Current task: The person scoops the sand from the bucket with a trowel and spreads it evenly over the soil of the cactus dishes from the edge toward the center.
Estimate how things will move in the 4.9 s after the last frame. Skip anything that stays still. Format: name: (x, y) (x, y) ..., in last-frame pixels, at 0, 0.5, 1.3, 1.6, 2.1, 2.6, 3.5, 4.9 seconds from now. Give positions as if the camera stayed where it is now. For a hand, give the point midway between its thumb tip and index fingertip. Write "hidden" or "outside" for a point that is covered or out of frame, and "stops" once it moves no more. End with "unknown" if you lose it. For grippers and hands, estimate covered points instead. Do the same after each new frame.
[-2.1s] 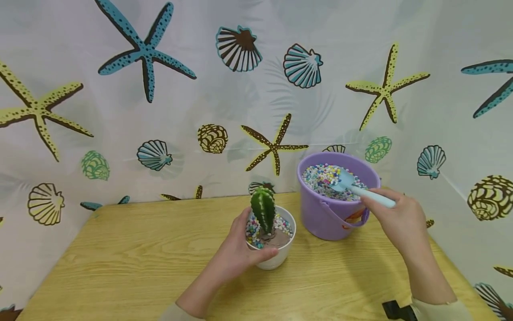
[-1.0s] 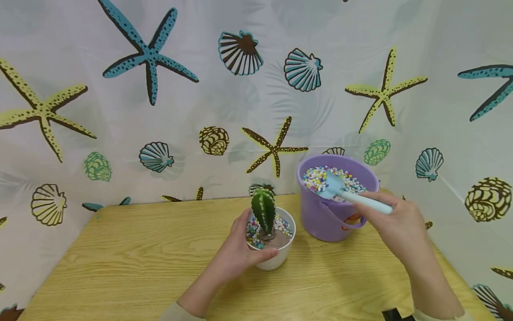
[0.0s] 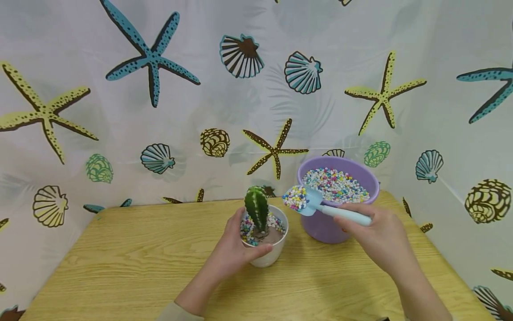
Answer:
light blue plastic trowel: (325, 209) (315, 217) (306, 223) (307, 223) (305, 222) (305, 222) (303, 220) (302, 218)
right hand: (314, 207) (306, 214) (295, 222) stops

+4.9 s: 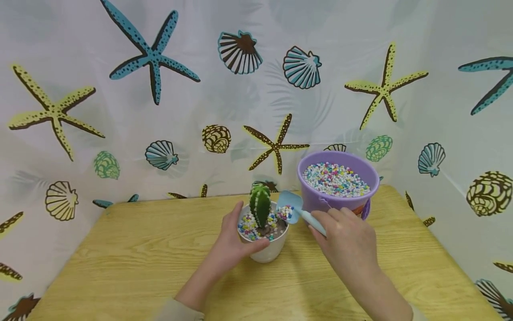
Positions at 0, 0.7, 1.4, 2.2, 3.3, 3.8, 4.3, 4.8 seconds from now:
light blue plastic trowel: (301, 212) (301, 212) (301, 211) (303, 205) (340, 185) (353, 181) (356, 186) (359, 186)
right hand: (292, 217) (292, 216) (291, 213) (297, 209) (330, 191) (342, 183) stops

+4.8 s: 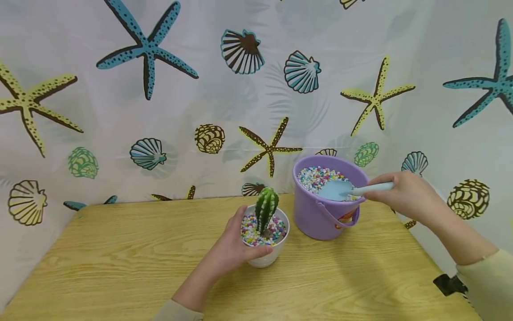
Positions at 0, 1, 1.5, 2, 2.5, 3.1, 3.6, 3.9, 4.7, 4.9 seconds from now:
light blue plastic trowel: (354, 191) (347, 192) (339, 191) (334, 188) (331, 186) stops
right hand: (340, 189) (330, 189) (323, 189) (318, 187) (313, 185) (309, 182) (312, 182) stops

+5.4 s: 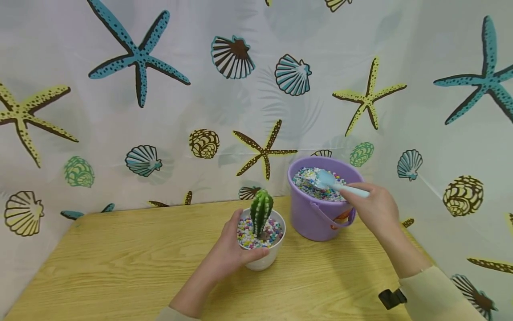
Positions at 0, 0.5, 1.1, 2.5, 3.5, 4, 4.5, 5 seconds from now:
light blue plastic trowel: (337, 185) (340, 189) (340, 191) (341, 193) (340, 195) (330, 202) (323, 210) (317, 216)
right hand: (320, 185) (324, 189) (324, 191) (326, 192) (324, 195) (317, 202) (311, 210) (306, 215)

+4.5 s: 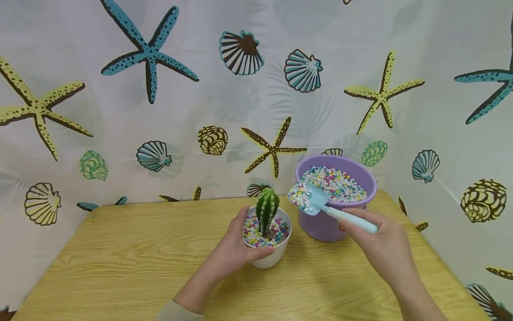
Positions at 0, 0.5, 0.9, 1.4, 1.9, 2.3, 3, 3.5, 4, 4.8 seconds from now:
light blue plastic trowel: (330, 210) (324, 216) (319, 221) (314, 226) (309, 228) stops
right hand: (318, 210) (313, 215) (309, 219) (303, 223) (300, 225) stops

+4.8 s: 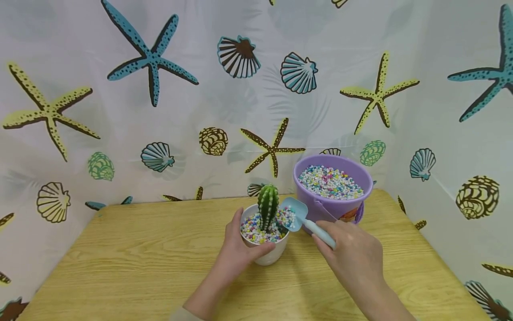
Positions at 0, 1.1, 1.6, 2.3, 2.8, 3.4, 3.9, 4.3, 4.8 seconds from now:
light blue plastic trowel: (305, 222) (306, 221) (305, 220) (305, 220) (304, 219) (308, 213) (319, 200) (339, 185) (352, 179)
right hand: (295, 224) (295, 223) (295, 222) (294, 221) (295, 221) (300, 217) (311, 207) (329, 191) (341, 182)

